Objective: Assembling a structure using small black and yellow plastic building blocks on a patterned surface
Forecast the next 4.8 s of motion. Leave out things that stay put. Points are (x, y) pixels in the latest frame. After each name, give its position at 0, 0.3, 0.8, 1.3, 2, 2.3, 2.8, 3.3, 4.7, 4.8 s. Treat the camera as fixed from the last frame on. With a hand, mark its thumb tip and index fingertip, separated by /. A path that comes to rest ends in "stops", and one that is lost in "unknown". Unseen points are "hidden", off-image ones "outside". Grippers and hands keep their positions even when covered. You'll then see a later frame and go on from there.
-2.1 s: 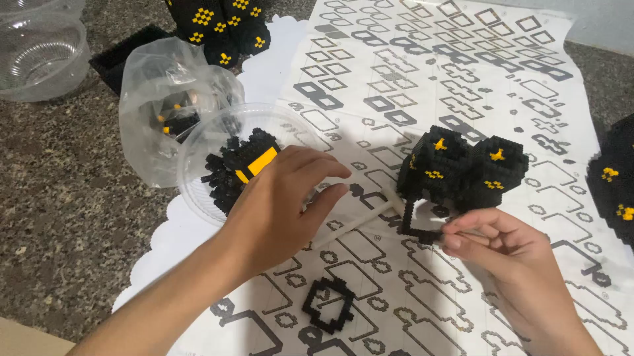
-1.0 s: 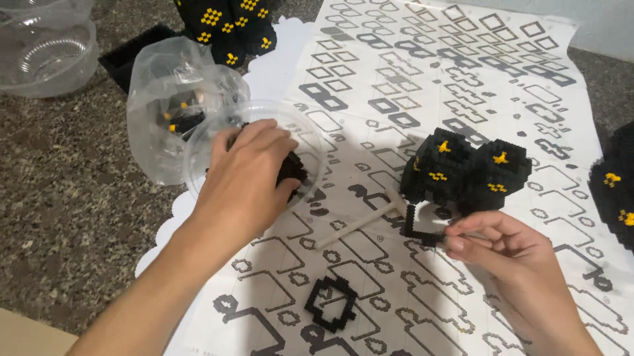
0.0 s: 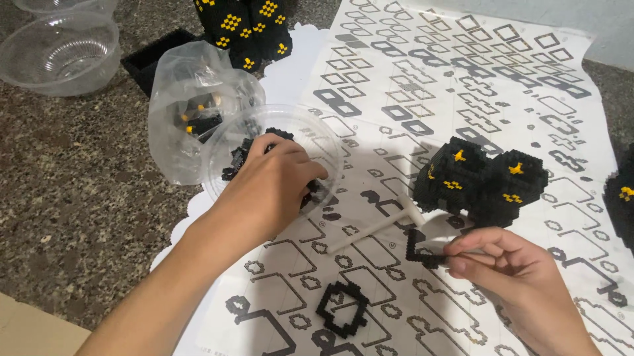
black L-shaped block assembly: (418, 256) (418, 256) (418, 255) (415, 259) (404, 282) stops
left hand: (282, 190)/(310, 198) (292, 185)/(298, 203) (287, 187)/(306, 199) (309, 183)/(308, 200) (297, 185)/(311, 197) (305, 157)/(325, 149) (295, 155)/(306, 150) (280, 173)/(305, 169) (276, 185)/(299, 186) (266, 175)/(304, 182)
right hand: (455, 268)/(454, 250) (455, 269)/(453, 251) (456, 268)/(455, 250) (452, 272)/(451, 251) (437, 279)/(428, 266) (438, 278)/(425, 264) (437, 280)/(426, 265) (437, 279)/(424, 266) stops

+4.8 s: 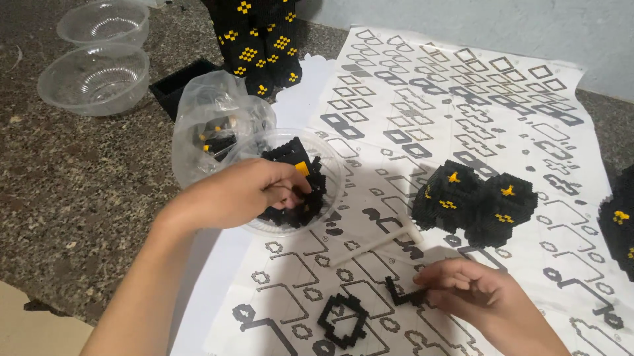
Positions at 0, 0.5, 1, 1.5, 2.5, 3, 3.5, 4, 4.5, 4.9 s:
black L-shaped block assembly: (400, 298) (400, 297) (401, 297) (401, 297) (401, 295) (422, 296) (434, 271) (436, 271) stops
left hand: (275, 192)/(309, 198) (263, 220)/(301, 198) (242, 204)/(292, 210) (254, 202)/(296, 205) (304, 200)/(322, 191) (397, 289)/(400, 282) (407, 274)/(411, 266) (410, 265)/(415, 259) (413, 273)/(420, 265) (413, 273)/(419, 269)
right hand: (432, 294)/(417, 281) (431, 294)/(416, 280) (433, 295)/(416, 277) (432, 295)/(419, 278) (430, 294)/(420, 277) (456, 288)/(454, 269) (439, 284)/(427, 259) (433, 285)/(416, 264) (431, 287)/(423, 270) (429, 290)/(428, 275)

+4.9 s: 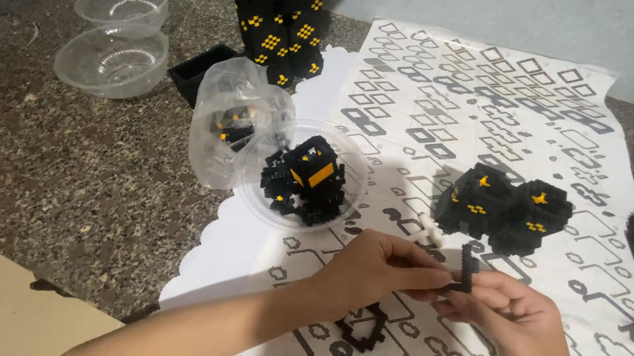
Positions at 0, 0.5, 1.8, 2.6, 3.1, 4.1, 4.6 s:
black L-shaped block assembly: (465, 274) (467, 272) (458, 277) (431, 293) (418, 298) (424, 297) (424, 298)
small white plastic hammer: (424, 232) (424, 232) (424, 232) (424, 232) (423, 233) (430, 272) (426, 265)
left hand: (444, 280)/(448, 276) (441, 279)/(446, 272) (437, 274)/(431, 280) (413, 283)/(415, 291) (377, 247)/(404, 235) (415, 269)/(421, 266) (413, 265)/(402, 271)
right hand: (452, 297)/(450, 281) (454, 294)/(456, 288) (445, 295)/(452, 291) (447, 310)/(460, 235) (435, 320)/(438, 305) (446, 318)/(463, 323) (447, 315)/(459, 320)

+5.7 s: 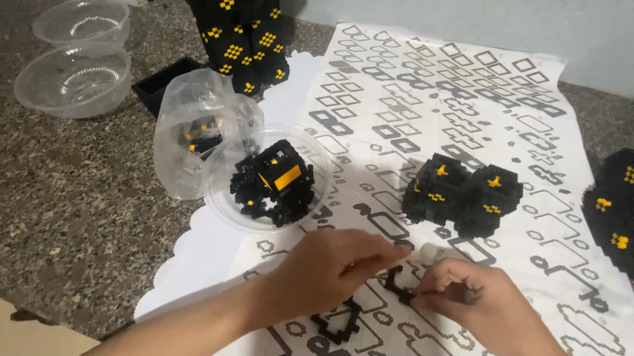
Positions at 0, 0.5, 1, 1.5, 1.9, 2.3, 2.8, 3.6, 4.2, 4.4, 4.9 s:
black L-shaped block assembly: (397, 287) (397, 288) (398, 290) (395, 293) (398, 290) (392, 294) (389, 277) (392, 270) (392, 279) (390, 282) (406, 277)
small white plastic hammer: (416, 255) (401, 265) (397, 271) (404, 269) (395, 240) (399, 237) stops
left hand: (394, 265)/(411, 254) (382, 271)/(387, 268) (380, 271)/(382, 272) (386, 272)/(395, 264) (388, 270)/(403, 253) (391, 276)/(399, 271) (237, 155)/(220, 180) (236, 184)/(228, 178) (374, 226)/(386, 221) (386, 251)/(403, 243) (392, 256)/(402, 243)
right hand: (416, 299)/(432, 304) (416, 300)/(427, 303) (415, 302)/(426, 303) (421, 299)/(448, 300) (422, 300)/(423, 298) (409, 303)/(403, 287) (413, 290)/(406, 283) (421, 281)/(416, 278) (420, 281)/(413, 277) (418, 285)/(411, 281) (451, 259)/(425, 245)

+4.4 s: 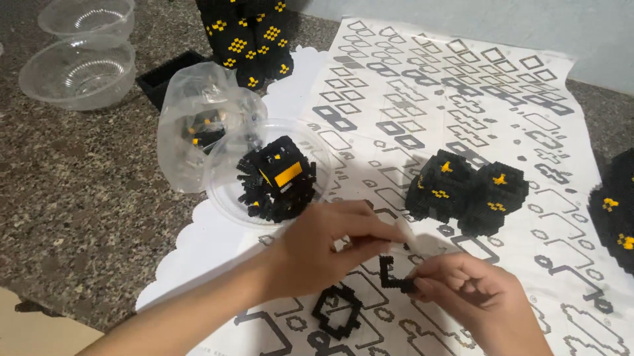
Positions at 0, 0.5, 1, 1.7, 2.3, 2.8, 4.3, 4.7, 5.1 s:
black L-shaped block assembly: (391, 279) (408, 274) (427, 272) (427, 275) (424, 275) (423, 276) (421, 275) (412, 277) (402, 276)
small white plastic hammer: (404, 232) (404, 232) (404, 232) (404, 232) (404, 232) (404, 232) (404, 232) (400, 239) (415, 245)
translucent gray brick separator tool: hidden (423, 237) (441, 252) (441, 257) (441, 258) (440, 259) (438, 260) hidden hidden
left hand: (388, 246)/(405, 238) (394, 252)/(405, 239) (397, 259)/(408, 252) (404, 272)/(407, 264) (401, 272)/(406, 259) (401, 274)/(407, 265) (399, 268)/(408, 259) (362, 246)/(390, 229) (393, 252)/(407, 246)
right hand: (420, 282)/(413, 278) (454, 256)/(428, 242) (428, 278)/(428, 240) (424, 285)/(426, 249) (416, 288)/(423, 254) (416, 289)/(420, 256) (415, 289)/(417, 257) (411, 290)/(415, 254) (414, 291)/(418, 280)

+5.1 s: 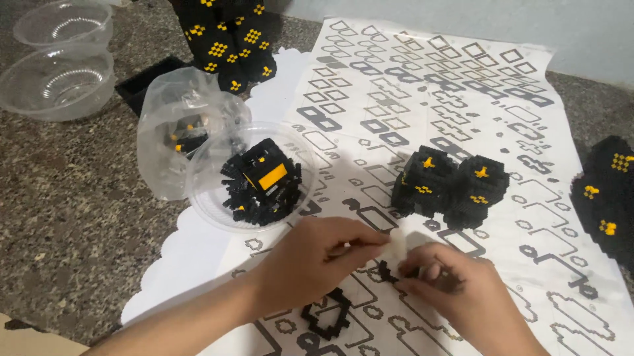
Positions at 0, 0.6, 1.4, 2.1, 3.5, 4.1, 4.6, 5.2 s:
black L-shaped block assembly: (389, 273) (389, 278) (387, 273) (410, 277) (407, 267) (404, 266) (392, 271) (399, 279)
small white plastic hammer: (392, 242) (385, 263) (390, 251) hidden hidden hidden hidden hidden
left hand: (375, 250)/(388, 243) (374, 266)/(392, 263) (378, 256)/(394, 237) (384, 265)/(396, 245) (385, 263)/(400, 253) (383, 260)/(401, 252) (381, 255)/(397, 250) (373, 260)/(392, 245)
right hand: (401, 287)/(405, 276) (400, 287)/(404, 277) (402, 286)/(403, 274) (426, 264)/(419, 252) (408, 283)/(412, 288) (405, 290)/(403, 286) (393, 290)/(405, 268) (400, 280)/(397, 265)

